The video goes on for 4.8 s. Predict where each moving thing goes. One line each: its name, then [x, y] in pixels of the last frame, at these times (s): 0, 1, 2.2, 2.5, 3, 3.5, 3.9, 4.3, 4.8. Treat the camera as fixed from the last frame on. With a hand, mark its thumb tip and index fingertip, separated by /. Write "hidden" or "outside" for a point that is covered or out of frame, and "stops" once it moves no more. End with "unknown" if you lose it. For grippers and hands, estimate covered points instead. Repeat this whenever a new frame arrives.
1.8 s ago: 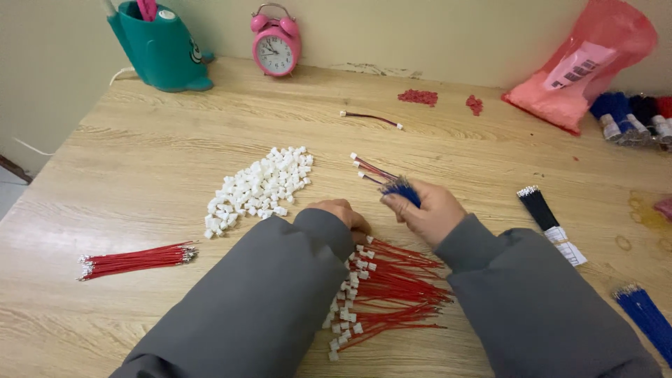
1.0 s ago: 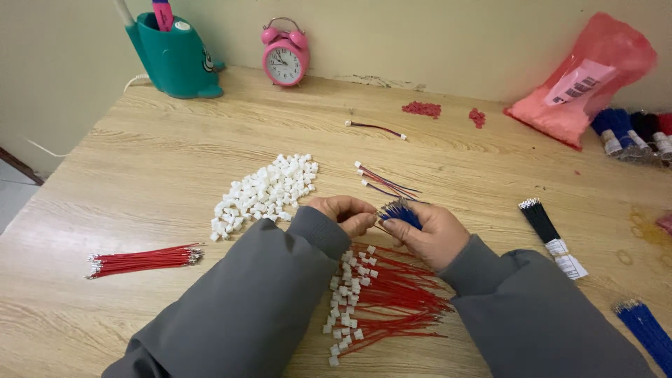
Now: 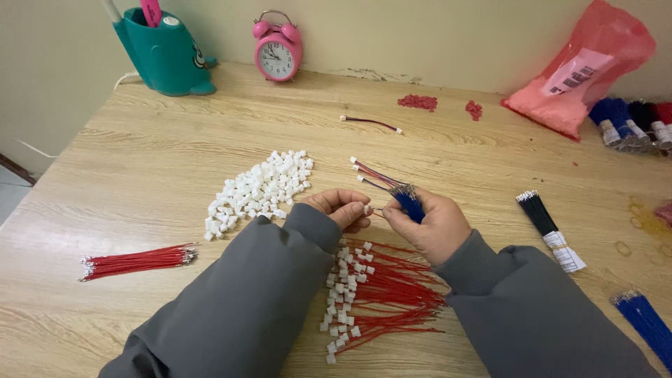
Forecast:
bundle of blue wires: [411, 205] [404, 207] [427, 186] [400, 207] [398, 209] [399, 209] [406, 206] stops
red wire with white connector: [376, 212] [381, 211] [368, 201] stops
red wire with white connector: hidden hidden [376, 246] [370, 246] [371, 235] [372, 221] [371, 208] stops
left hand: [364, 204]/[367, 202] [366, 205]/[369, 201] [344, 227]/[347, 207] [341, 235]/[342, 229] [354, 216]/[360, 208] [364, 213]/[366, 208] [357, 209]/[363, 195] [361, 208]/[364, 199] [362, 214]/[361, 197]
right hand: [388, 213]/[391, 208] [385, 214]/[389, 213] [415, 185]/[411, 191] [388, 204]/[389, 214] [382, 215]/[384, 220] [379, 214]/[381, 208] [385, 211]/[388, 207] [385, 211]/[386, 208] [385, 217]/[386, 213]

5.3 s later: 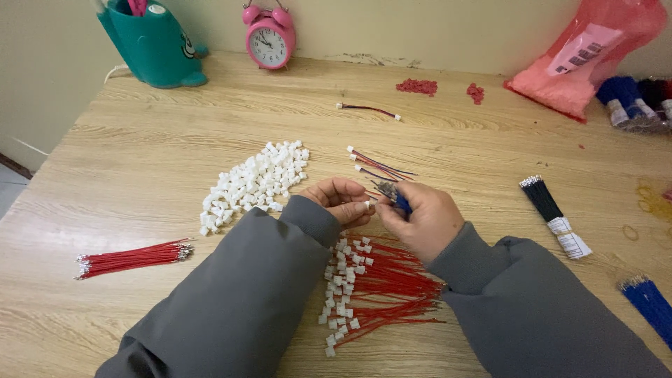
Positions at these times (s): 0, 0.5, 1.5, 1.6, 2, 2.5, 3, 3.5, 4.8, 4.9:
bundle of blue wires: [399, 200] [437, 167] [408, 188] [403, 193] [396, 201] [393, 203] [394, 200] [395, 204] [406, 197] [406, 197]
red wire with white connector: hidden hidden [380, 241] [378, 239] [369, 217] [373, 215] [372, 214] [367, 204] [374, 204] [374, 204]
left hand: [365, 207]/[362, 193] [358, 193]/[353, 182] [350, 238]/[355, 228] [350, 236]/[358, 227] [343, 204]/[359, 200] [363, 204]/[365, 199] [363, 202]/[364, 200] [353, 193]/[350, 184] [363, 200]/[366, 196] [364, 200]/[366, 196]
right hand: [382, 206]/[388, 205] [414, 161]/[410, 171] [391, 188]/[385, 193] [389, 191]/[387, 200] [378, 197]/[379, 214] [377, 204]/[380, 211] [377, 201]/[374, 199] [371, 206]/[373, 199] [384, 206]/[388, 201] [386, 205]/[390, 200]

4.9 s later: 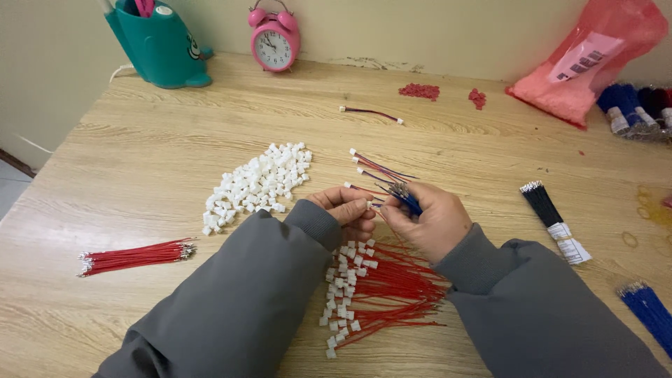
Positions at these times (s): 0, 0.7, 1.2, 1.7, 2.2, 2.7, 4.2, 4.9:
bundle of blue wires: [408, 201] [402, 200] [475, 166] [442, 177] [421, 189] [401, 200] [406, 189] [400, 193]
red wire with white connector: [376, 207] [379, 206] [399, 223] [394, 213] hidden hidden hidden hidden
left hand: [366, 203]/[368, 199] [370, 203]/[370, 200] [351, 187]/[350, 184] [367, 208]/[369, 201] [398, 203]/[398, 159] [336, 235]/[341, 217] [359, 195]/[367, 187] [360, 200]/[362, 185]
right hand: [389, 208]/[393, 203] [383, 202]/[388, 202] [460, 151]/[440, 160] [427, 171]/[419, 184] [373, 220]/[374, 231] [387, 199]/[392, 210] [382, 197]/[385, 194] [383, 208]/[384, 199]

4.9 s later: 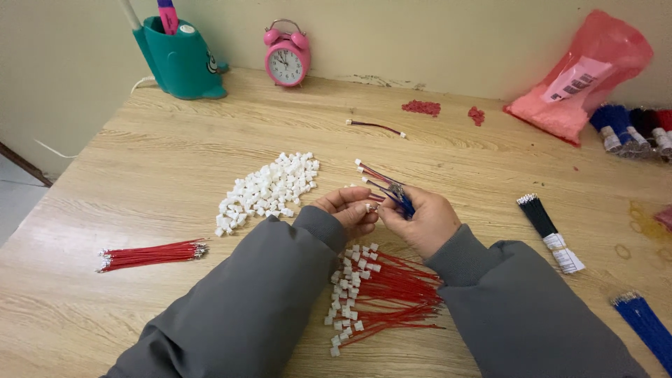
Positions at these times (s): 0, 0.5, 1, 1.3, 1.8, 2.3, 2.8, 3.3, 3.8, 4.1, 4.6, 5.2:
bundle of blue wires: [402, 202] [402, 202] [400, 204] [398, 204] [460, 166] [417, 194] [405, 203] [409, 196] [409, 200] [407, 200] [403, 202] [407, 194]
red wire with white connector: [375, 209] [375, 208] [376, 208] [378, 207] [391, 204] [380, 203] hidden hidden hidden hidden hidden hidden
red wire with white connector: hidden hidden hidden hidden hidden [396, 259] [389, 225] [385, 220] [376, 208] [377, 209] stops
left hand: [364, 208]/[366, 194] [364, 208]/[366, 195] [367, 210]/[367, 198] [370, 210]/[370, 198] [357, 204]/[362, 183] [383, 250]/[382, 239] [372, 210]/[374, 203] [370, 207]/[370, 204] [362, 204]/[368, 197] stops
right hand: [386, 215]/[387, 207] [385, 211]/[388, 208] [382, 212]/[388, 210] [377, 212]/[384, 210] [445, 156]/[432, 167] [401, 190]/[403, 201] [377, 206]/[387, 216] [392, 198]/[393, 214] [388, 212]/[390, 203] [387, 212]/[389, 205] [387, 214]/[390, 208] [393, 196]/[396, 214]

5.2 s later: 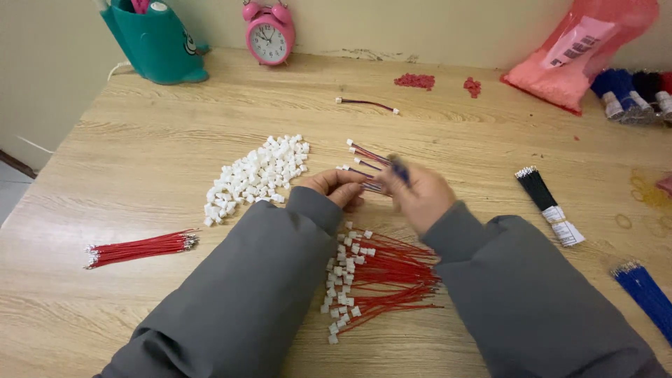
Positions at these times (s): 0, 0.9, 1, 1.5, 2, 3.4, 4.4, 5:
bundle of blue wires: [400, 172] [392, 183] [388, 185] [387, 186] [390, 187] [384, 191] [402, 170] [393, 182]
red wire with white connector: [374, 187] [360, 184] hidden hidden hidden hidden hidden hidden
red wire with white connector: hidden [385, 227] [379, 217] [369, 200] [367, 197] [365, 194] [371, 188] hidden
red wire with white connector: hidden hidden hidden hidden hidden hidden [391, 229] [368, 196]
left hand: [357, 186]/[361, 179] [355, 221]/[359, 211] [350, 217]/[356, 204] [358, 194]/[358, 187] [358, 199]/[361, 191] [363, 197]/[359, 183] [361, 212]/[365, 208] [361, 189]/[364, 184]
right hand: [385, 175]/[389, 194] [379, 183]/[378, 193] [374, 188]/[374, 197] [372, 194]/[375, 187] [377, 195]/[377, 188] [372, 196]/[378, 193] [390, 170]/[392, 182] [378, 186]/[383, 190]

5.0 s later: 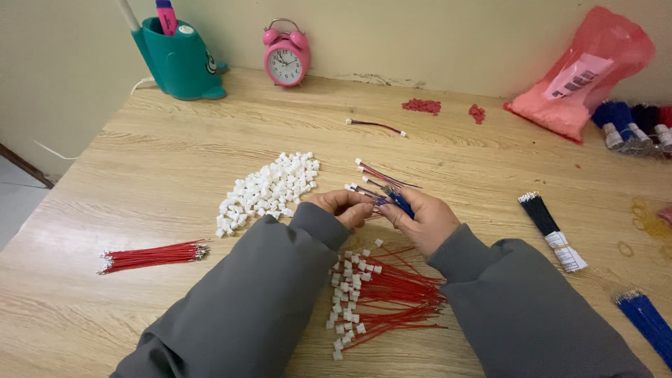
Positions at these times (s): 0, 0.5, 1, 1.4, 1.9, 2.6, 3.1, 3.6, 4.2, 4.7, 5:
bundle of blue wires: [400, 202] [399, 200] [400, 200] [402, 198] [401, 201] [443, 171] [404, 199] stops
red wire with white connector: [398, 256] [398, 256] [398, 256] [398, 256] [398, 256] [398, 256] [390, 238] [382, 220] [379, 212] stops
left hand: [369, 207]/[371, 203] [367, 204]/[368, 204] [367, 205]/[368, 204] [363, 199]/[371, 201] [366, 201]/[373, 202] [374, 216]/[373, 188] [379, 229]/[384, 223] [374, 211]/[372, 207] [368, 208]/[375, 202] [368, 208]/[370, 197] [369, 210]/[371, 196]
right hand: [385, 205]/[389, 208] [381, 205]/[383, 201] [379, 205]/[381, 199] [385, 208]/[387, 206] [386, 209]/[390, 210] [424, 166]/[415, 178] [388, 202]/[391, 209] [384, 211]/[386, 213] [384, 208]/[389, 204] [386, 208]/[389, 207] [388, 206]/[392, 210]

